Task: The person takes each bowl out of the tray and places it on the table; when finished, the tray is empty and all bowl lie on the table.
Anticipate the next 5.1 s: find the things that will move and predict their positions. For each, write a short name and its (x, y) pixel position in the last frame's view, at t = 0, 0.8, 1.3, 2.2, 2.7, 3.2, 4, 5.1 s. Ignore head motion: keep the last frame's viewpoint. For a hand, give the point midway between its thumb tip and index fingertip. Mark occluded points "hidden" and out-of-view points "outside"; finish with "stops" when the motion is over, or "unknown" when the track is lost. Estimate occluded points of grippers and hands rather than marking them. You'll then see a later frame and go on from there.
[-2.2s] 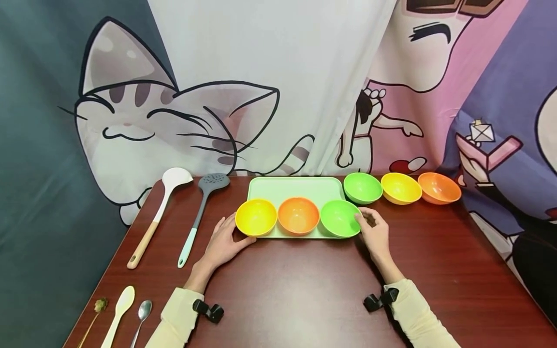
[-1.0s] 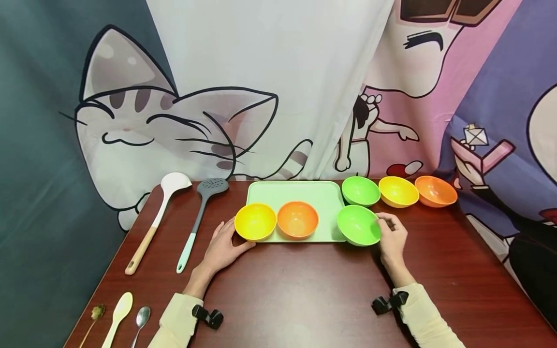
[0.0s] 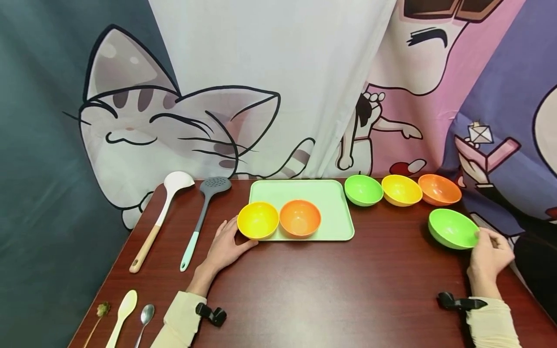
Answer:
green plastic bowl: (453, 229) (465, 226) stops
right hand: (483, 230) (494, 236) (495, 237) (501, 239) (500, 246) (485, 250) (419, 235) (349, 220)

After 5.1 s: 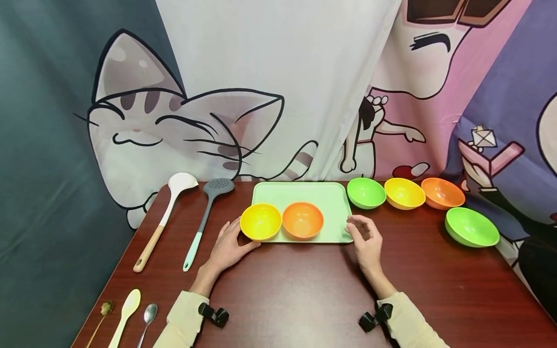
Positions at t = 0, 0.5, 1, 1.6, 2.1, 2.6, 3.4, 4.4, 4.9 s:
orange plastic bowl: (303, 220) (303, 220) (302, 221) (303, 222) (303, 227) (311, 232) (327, 235) (378, 234) (402, 233)
right hand: (352, 222) (327, 216) (318, 215) (320, 215) (320, 218) (329, 222) (346, 226) (400, 230) (429, 234)

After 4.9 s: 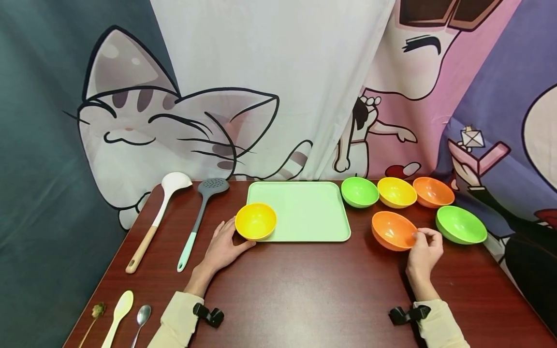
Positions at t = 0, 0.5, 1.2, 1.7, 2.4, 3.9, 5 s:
orange plastic bowl: (395, 231) (413, 228) (421, 225) stops
right hand: (420, 232) (436, 234) (441, 233) (440, 232) (452, 240) (380, 238) (304, 224)

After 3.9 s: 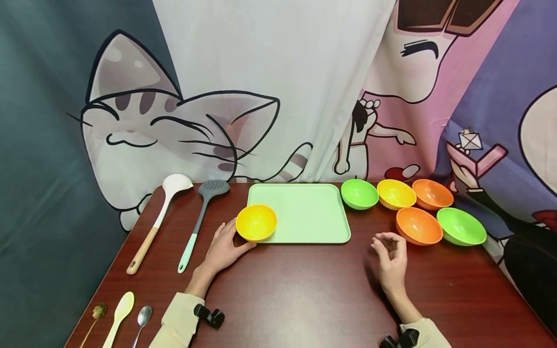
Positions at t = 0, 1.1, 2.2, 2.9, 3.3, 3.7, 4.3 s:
yellow plastic bowl: (256, 223) (256, 223) (256, 223) (254, 229) (261, 236) (289, 240) hidden
right hand: (380, 239) (304, 225) (270, 213) (271, 218) (278, 226) (308, 230) unknown

